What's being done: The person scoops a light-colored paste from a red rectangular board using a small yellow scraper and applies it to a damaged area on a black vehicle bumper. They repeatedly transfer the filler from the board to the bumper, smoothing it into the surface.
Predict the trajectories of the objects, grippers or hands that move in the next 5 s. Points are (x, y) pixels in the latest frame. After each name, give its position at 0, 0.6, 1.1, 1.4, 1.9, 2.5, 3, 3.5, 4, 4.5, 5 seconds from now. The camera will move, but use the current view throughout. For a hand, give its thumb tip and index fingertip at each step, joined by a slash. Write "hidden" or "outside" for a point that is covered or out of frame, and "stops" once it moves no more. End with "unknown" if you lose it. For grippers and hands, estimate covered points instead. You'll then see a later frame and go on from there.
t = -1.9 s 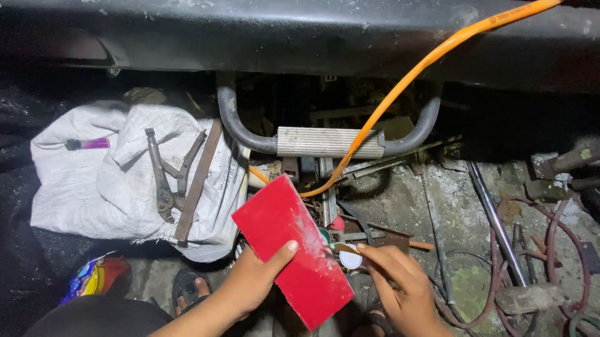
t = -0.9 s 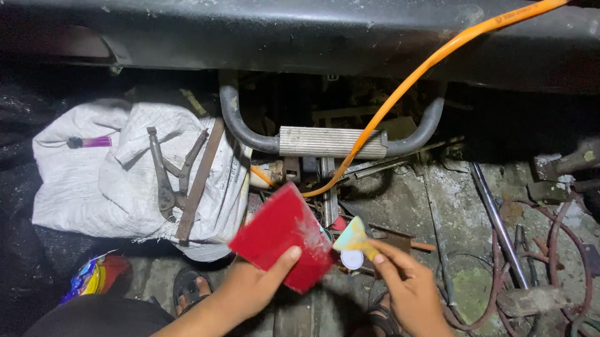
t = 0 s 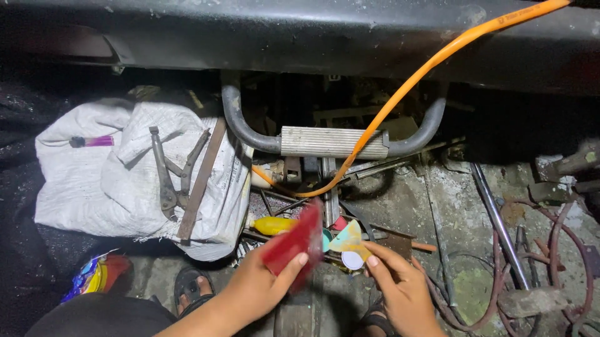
red rectangular board: (296, 246) (308, 264) (302, 259) (300, 260) (283, 238) (301, 255) (297, 251) (309, 265) (295, 245) (306, 269) (302, 257)
small yellow scraper: (354, 242) (344, 257) (343, 251) (350, 245) (363, 230) (340, 251) (356, 241) (350, 249) (374, 228) (347, 248) (350, 247)
left hand: (304, 258)/(301, 239) (298, 253)/(311, 237) (297, 251)/(303, 245) (296, 257)/(303, 250) (291, 250)/(295, 238) (314, 265)/(317, 256) (301, 250)/(304, 250) (300, 254)/(308, 249) (301, 256)/(304, 252) (312, 272)/(327, 242) (308, 267)/(321, 233)
right hand: (372, 261)/(363, 246) (371, 269)/(359, 251) (364, 271)/(359, 247) (375, 263)/(363, 243) (376, 246)/(369, 231) (353, 264)/(346, 250) (374, 260)/(367, 241) (369, 265)/(360, 244) (389, 244)/(382, 233) (362, 261)/(354, 251) (365, 259)/(355, 251)

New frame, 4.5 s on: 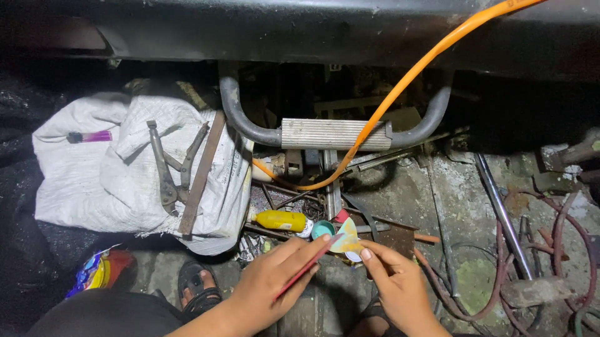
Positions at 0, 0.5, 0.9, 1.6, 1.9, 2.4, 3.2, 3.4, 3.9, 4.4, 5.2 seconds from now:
red rectangular board: (307, 264) (304, 252) (307, 257) (307, 258) (297, 241) (305, 263) (311, 259) (305, 250) (304, 253) (299, 246) (298, 245)
small yellow scraper: (350, 242) (353, 240) (353, 250) (360, 239) (365, 234) (351, 245) (356, 240) (367, 229) (347, 242) (352, 239) (366, 228)
left hand: (314, 267)/(329, 237) (310, 262)/(323, 228) (297, 241)/(303, 226) (297, 245)/(304, 233) (304, 254)/(308, 249) (316, 268)/(329, 237) (300, 248)/(309, 236) (298, 244)/(305, 238) (315, 263)/(321, 249) (300, 243)/(304, 244) (297, 242)/(301, 240)
right hand: (365, 254)/(357, 245) (368, 253)/(358, 245) (375, 263)/(365, 243) (386, 251)/(374, 233) (380, 249)/(373, 237) (367, 258)/(359, 245) (377, 253)/(367, 234) (385, 248)/(376, 228) (363, 256)/(355, 245) (376, 256)/(365, 242) (384, 246)/(376, 227)

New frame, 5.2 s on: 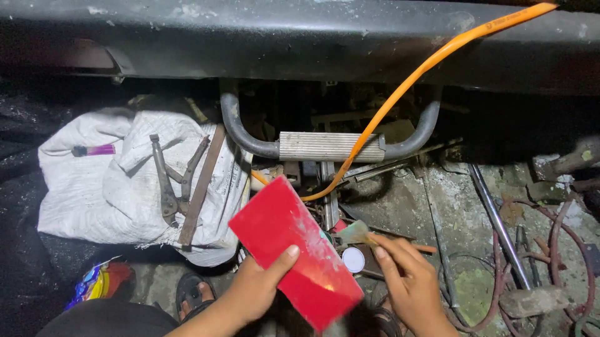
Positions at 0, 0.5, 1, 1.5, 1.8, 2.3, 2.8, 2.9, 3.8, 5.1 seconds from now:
red rectangular board: (295, 253) (296, 255) (297, 254) (304, 266) (304, 263) (292, 247) (294, 249) (296, 250) (301, 231) (312, 216)
small yellow scraper: (361, 236) (339, 249) (349, 242) (342, 248) (351, 241) (340, 245) (335, 244) (334, 244) (342, 218) (346, 210)
left hand: (294, 250)/(298, 249) (312, 267)/(314, 251) (307, 265)/(307, 261) (296, 252)/(305, 244) (294, 250)/(302, 243) (304, 259)/(300, 258) (307, 259)/(305, 255) (307, 259)/(308, 255) (292, 221)/(298, 216) (309, 220)/(321, 187)
right hand: (379, 253)/(370, 235) (354, 262)/(346, 251) (366, 258)/(358, 246) (364, 265)/(356, 244) (375, 256)/(362, 235) (356, 259)/(347, 249) (349, 255)/(341, 245) (348, 255)/(341, 244) (366, 232)/(355, 210) (360, 216)/(353, 213)

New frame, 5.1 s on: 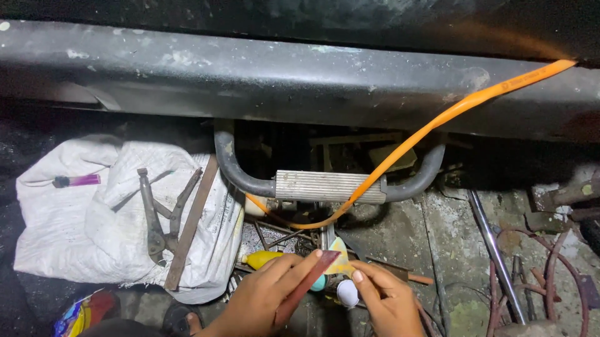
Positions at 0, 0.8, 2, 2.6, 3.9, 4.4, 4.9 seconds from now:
red rectangular board: (306, 286) (285, 292) (285, 287) (294, 306) (287, 292) (291, 296) (297, 307)
small yellow scraper: (342, 263) (348, 268) (339, 275) (340, 280) (328, 279) (332, 277) (340, 295)
left hand: (302, 289)/(316, 252) (275, 283)/(285, 273) (295, 299)/(295, 309) (279, 288)/(288, 269) (300, 308)/(298, 301) (304, 309)/(304, 305) (287, 292)/(292, 279)
right hand: (356, 273)/(349, 265) (369, 285)/(360, 265) (355, 290)/(346, 278) (362, 298)/(353, 277) (342, 294)/(332, 279) (349, 297)/(339, 279) (363, 312)/(350, 287)

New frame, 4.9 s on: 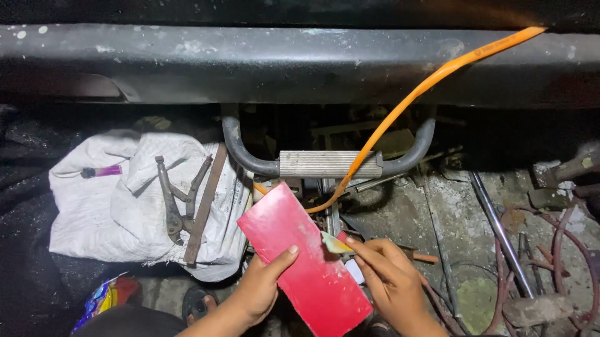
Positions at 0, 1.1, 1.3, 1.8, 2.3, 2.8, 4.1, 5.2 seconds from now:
red rectangular board: (304, 263) (292, 271) (306, 263) (302, 249) (294, 247) (280, 190) (297, 121) (277, 106)
small yellow scraper: (340, 246) (336, 246) (338, 247) (338, 239) (340, 239) (380, 171) outside outside
left hand: (294, 249)/(298, 241) (307, 267)/(316, 235) (310, 279)/(317, 235) (303, 260)/(314, 226) (298, 246)/(305, 252) (272, 181)/(287, 183) (288, 116)/(299, 117) (268, 101)/(286, 108)
right hand: (362, 259)/(350, 239) (350, 255)/(341, 248) (349, 255)/(341, 249) (352, 249)/(344, 243) (351, 251)/(341, 245) (386, 193)/(376, 186) (353, 26)/outside (382, 30)/outside

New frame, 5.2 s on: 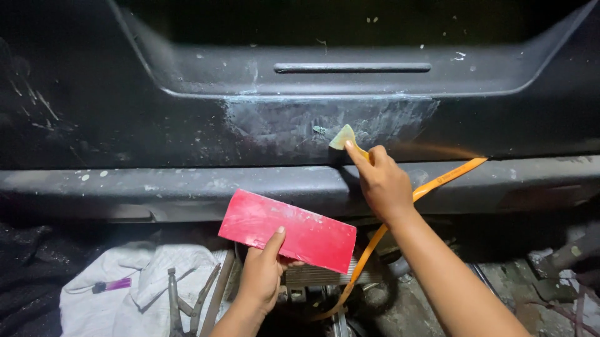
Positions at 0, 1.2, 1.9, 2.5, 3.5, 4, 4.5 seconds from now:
red rectangular board: (288, 231) (278, 244) (284, 248) (282, 245) (281, 244) (285, 246) (285, 247)
small yellow scraper: (348, 142) (354, 148) (339, 156) (350, 157) (339, 137) (333, 139) (331, 137)
left hand: (281, 228)/(295, 232) (274, 243)/(284, 242) (280, 247)/(293, 248) (279, 244)/(292, 249) (278, 243)/(291, 245) (284, 247)/(295, 253) (283, 247)/(295, 255)
right hand: (366, 168)/(349, 145) (366, 178)/(352, 147) (354, 186)/(337, 157) (368, 186)/(349, 157) (363, 164)/(337, 137) (355, 171)/(333, 140) (349, 170)/(330, 138)

